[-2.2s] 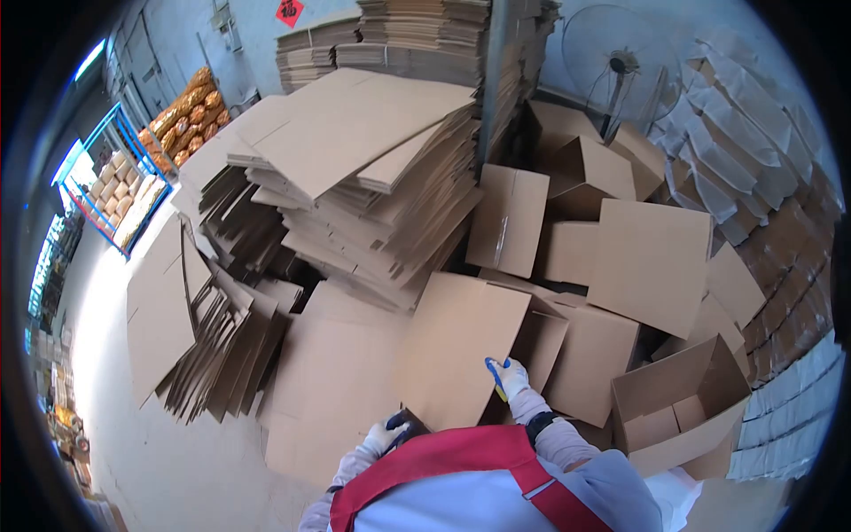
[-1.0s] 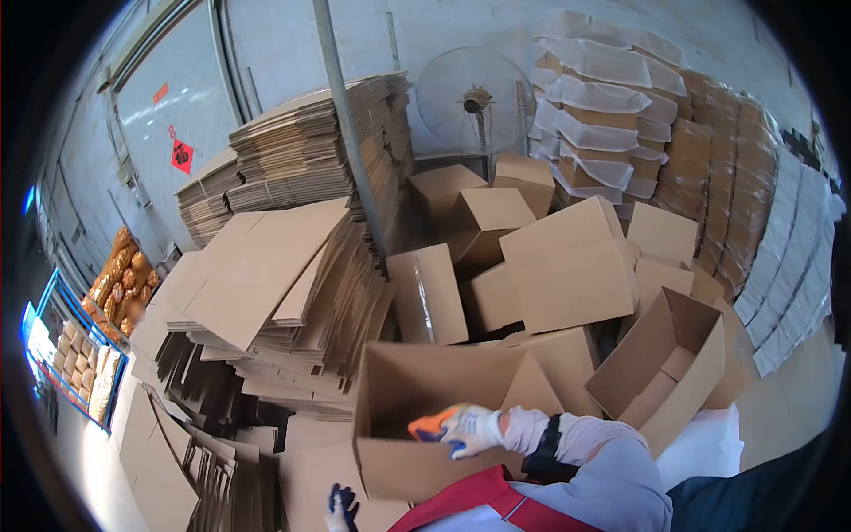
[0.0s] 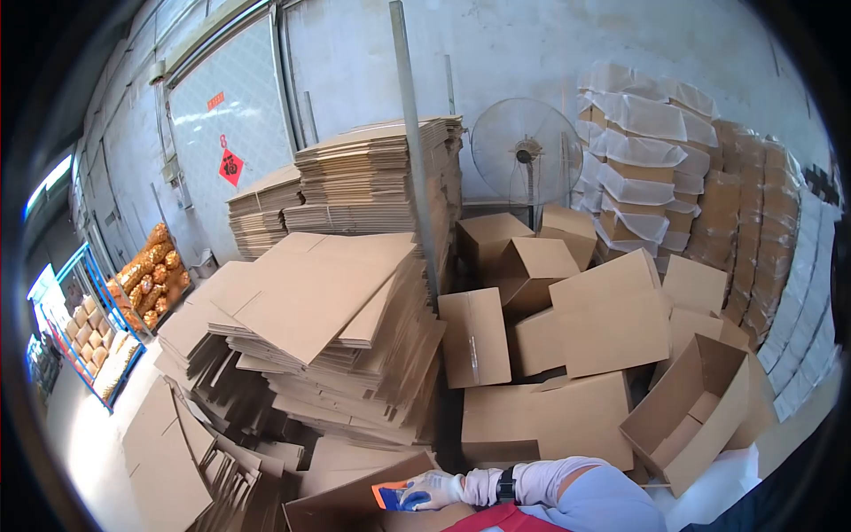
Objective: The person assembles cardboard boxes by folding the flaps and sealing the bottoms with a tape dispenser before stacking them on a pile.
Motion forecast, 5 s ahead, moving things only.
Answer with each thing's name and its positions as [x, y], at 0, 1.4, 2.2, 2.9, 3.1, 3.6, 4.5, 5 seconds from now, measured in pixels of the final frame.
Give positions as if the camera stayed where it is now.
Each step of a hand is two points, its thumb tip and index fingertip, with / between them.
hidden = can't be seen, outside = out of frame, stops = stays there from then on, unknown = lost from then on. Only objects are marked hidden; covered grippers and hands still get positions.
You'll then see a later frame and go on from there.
assembled brown cardboard box: [372, 505] [357, 514] [359, 521] [354, 524] stops
orange and blue tape dispenser: [396, 495] [381, 508] [387, 502] [386, 502] [386, 501] [386, 504] stops
left hand: outside/[290, 530] [286, 512]/[273, 505] outside/[280, 523] stops
right hand: [415, 509]/[405, 505] [407, 524]/[399, 528] [409, 522]/[399, 523] [407, 523]/[403, 523] [406, 524]/[404, 523] [413, 523]/[402, 525] stops

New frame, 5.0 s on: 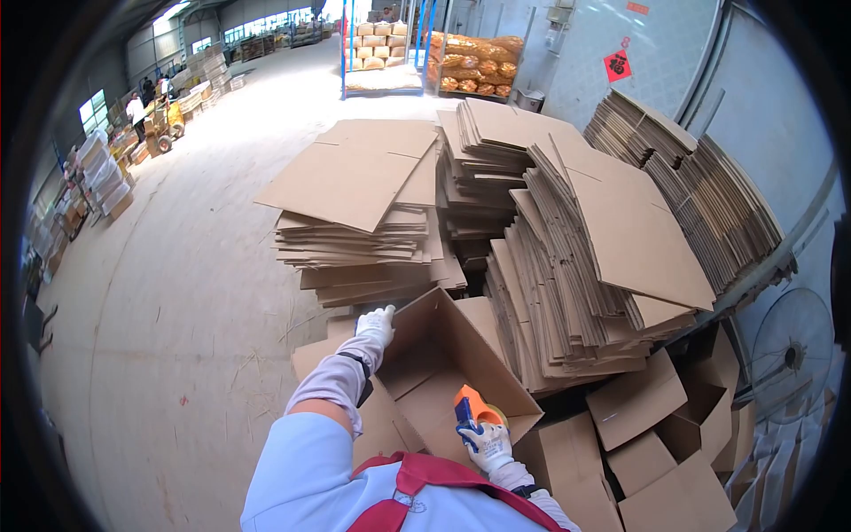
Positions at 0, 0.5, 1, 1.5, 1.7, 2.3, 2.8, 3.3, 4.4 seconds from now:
assembled brown cardboard box: [436, 383] [435, 382] [436, 382] [435, 382] [435, 381] [438, 381] [437, 380] [403, 401] outside
orange and blue tape dispenser: [477, 410] [476, 408] [478, 408] [477, 408] [476, 408] [479, 406] [477, 406] [521, 419] hidden
right hand: [467, 443]/[459, 432] [467, 442]/[460, 430] [469, 440]/[462, 428] [467, 441]/[461, 431] [467, 442]/[460, 430] [469, 439]/[463, 427] [468, 440]/[461, 427] [511, 451]/[515, 439] outside

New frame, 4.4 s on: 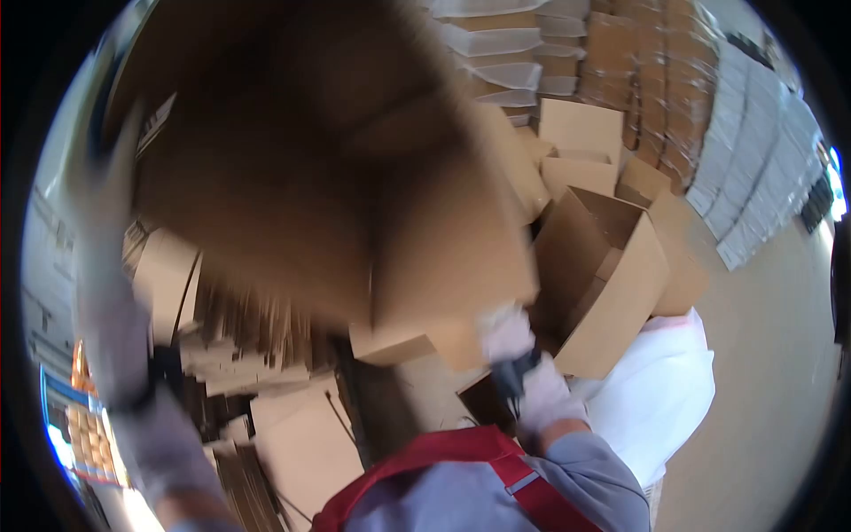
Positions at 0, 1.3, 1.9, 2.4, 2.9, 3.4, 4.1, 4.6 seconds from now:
orange and blue tape dispenser: hidden [361, 454] [372, 462] [344, 464] [299, 468] [266, 484] [248, 484] [208, 439]
slotted brown cardboard box blank: hidden [349, 471] [313, 503] [312, 506] [285, 508] [280, 528] [270, 530] [254, 507]
left hand: [118, 130]/[122, 93] [419, 526]/outside outside outside [398, 523]/[360, 519] [276, 529]/[244, 522] [284, 529]/[278, 525] [330, 488]/[326, 487]
right hand: [499, 282]/[485, 271] [353, 446]/[358, 447] [349, 454]/[359, 466] [311, 465]/[309, 463] [281, 482]/[281, 479] [289, 504]/[280, 493] [268, 498]/[264, 489] [219, 464]/[221, 455]

